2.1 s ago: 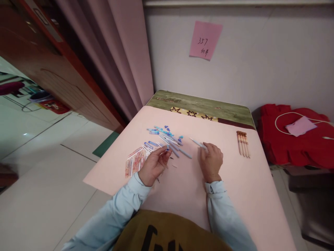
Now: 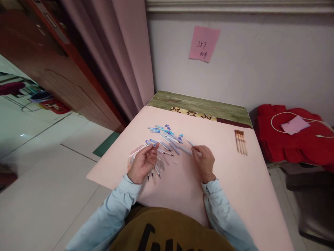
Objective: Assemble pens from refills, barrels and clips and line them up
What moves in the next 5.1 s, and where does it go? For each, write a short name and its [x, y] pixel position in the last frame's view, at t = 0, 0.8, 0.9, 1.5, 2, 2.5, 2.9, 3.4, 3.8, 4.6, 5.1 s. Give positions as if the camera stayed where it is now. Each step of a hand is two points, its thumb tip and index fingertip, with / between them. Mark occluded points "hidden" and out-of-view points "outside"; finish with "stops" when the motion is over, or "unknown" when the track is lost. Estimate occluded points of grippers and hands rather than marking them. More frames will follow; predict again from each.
light blue pen barrel: [191, 144] [192, 147] [192, 147] [188, 146] [185, 146] [176, 156] [174, 156] [176, 156] [179, 156] [177, 156] [174, 155]
short blue pen section: [155, 145] [153, 150] [151, 150] [156, 146] [157, 146] [163, 148] [163, 151] [165, 150] [167, 148] stops
left hand: [153, 147]/[156, 143] [151, 150]/[153, 148] [150, 150]/[152, 148] [154, 148]/[157, 144] [155, 147]/[157, 144] [164, 148]/[164, 147] [165, 149]/[164, 150] [168, 150]/[168, 151] [173, 150]/[173, 151] [165, 147]/[163, 143] [165, 146]/[161, 142]
right hand: [194, 149]/[192, 149] [164, 149]/[163, 150] [165, 149]/[166, 151] [180, 145]/[179, 145] [187, 151]/[187, 149] [179, 159]/[178, 156] [178, 159]/[177, 157] [180, 159]/[178, 157] [184, 160]/[183, 158] [183, 161]/[183, 159] [181, 163]/[180, 160]

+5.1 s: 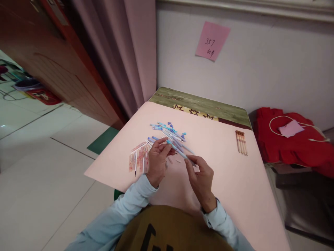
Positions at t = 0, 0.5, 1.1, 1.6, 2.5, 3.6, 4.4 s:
light blue pen barrel: [181, 153] [186, 155] [197, 157] [198, 158] [194, 161] [191, 161] [192, 158]
left hand: [173, 144]/[167, 139] [178, 148]/[177, 148] [190, 149]/[189, 147] [193, 152]/[192, 149] [193, 156]/[194, 157] [181, 149]/[183, 147] [176, 147]/[178, 144]
right hand: [188, 161]/[187, 158] [189, 160]/[191, 156] [197, 161]/[200, 158] [199, 163]/[201, 161] [195, 165]/[195, 163] [195, 166]/[195, 162] [198, 164]/[196, 161]

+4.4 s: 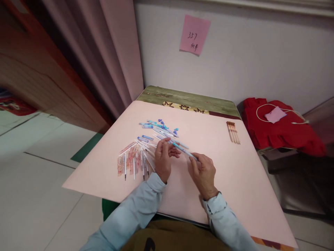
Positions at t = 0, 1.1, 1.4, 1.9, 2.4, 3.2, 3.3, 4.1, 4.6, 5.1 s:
light blue pen barrel: [185, 152] [187, 146] [190, 145] [194, 142] [189, 142] stops
left hand: [167, 142]/[170, 139] [177, 126]/[177, 124] [176, 129]/[179, 129] [189, 128]/[187, 129] [183, 131]/[183, 132] [183, 130]/[181, 132] [184, 131]/[182, 133] [186, 131]/[183, 133] [180, 128]/[185, 130] [183, 130]/[187, 131]
right hand: [192, 157]/[190, 155] [193, 153]/[191, 151] [196, 151]/[193, 149] [198, 150]/[196, 148] [195, 151]/[193, 150] [195, 151]/[193, 150] [196, 151]/[193, 150] [193, 151]/[193, 152] stops

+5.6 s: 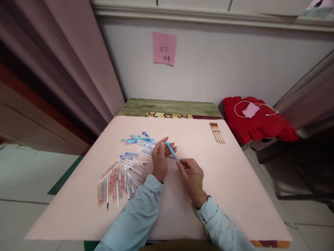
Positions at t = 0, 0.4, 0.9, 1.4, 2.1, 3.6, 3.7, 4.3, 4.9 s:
light blue pen barrel: [173, 152] [194, 141] [225, 128] [219, 125] [211, 127] [212, 133] stops
left hand: [163, 142]/[167, 139] [178, 151]/[178, 145] [196, 167]/[199, 169] [196, 168]/[199, 169] [196, 168]/[199, 170] [200, 193]/[200, 188] [199, 194]/[199, 189] stops
right hand: [179, 162]/[179, 163] [199, 153]/[199, 154] [228, 136]/[228, 138] [222, 130]/[224, 132] [212, 132]/[214, 132] [202, 168]/[204, 168] stops

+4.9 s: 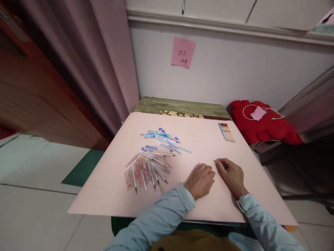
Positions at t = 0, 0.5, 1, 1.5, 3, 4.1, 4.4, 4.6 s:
left hand: [215, 182]/[214, 178] [214, 181]/[216, 177] [214, 181]/[217, 178] [182, 176]/[185, 176] [159, 133]/[162, 134] [180, 146]/[180, 146] [182, 146]/[178, 142] [183, 145]/[179, 140]
right hand: [217, 161]/[217, 162] [218, 160]/[217, 161] [215, 155]/[214, 158] [167, 135]/[167, 137] [192, 149]/[190, 147] [193, 151]/[193, 149] [194, 148]/[193, 146] [193, 149]/[191, 148]

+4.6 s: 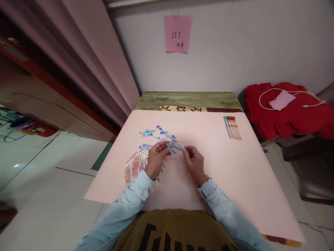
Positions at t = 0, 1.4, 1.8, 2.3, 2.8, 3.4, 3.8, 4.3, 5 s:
light blue pen barrel: [181, 147] [191, 148] stops
short blue pen section: [169, 148] [157, 148] [151, 150] [157, 150] [163, 153] [166, 158] [165, 165] [150, 157] [149, 158]
left hand: [171, 148]/[169, 142] [155, 148]/[154, 145] [148, 150]/[148, 146] [155, 150]/[154, 145] [161, 152]/[161, 150] [165, 157]/[163, 155] [165, 163]/[163, 162] [147, 157]/[146, 154] [147, 158]/[145, 155]
right hand: [185, 152]/[184, 149] [187, 177]/[188, 180] [189, 175]/[190, 176] [185, 173]/[185, 175] [170, 161]/[168, 158] [172, 162]/[168, 163] [169, 168]/[167, 169] [169, 153]/[169, 153] [171, 152]/[172, 153]

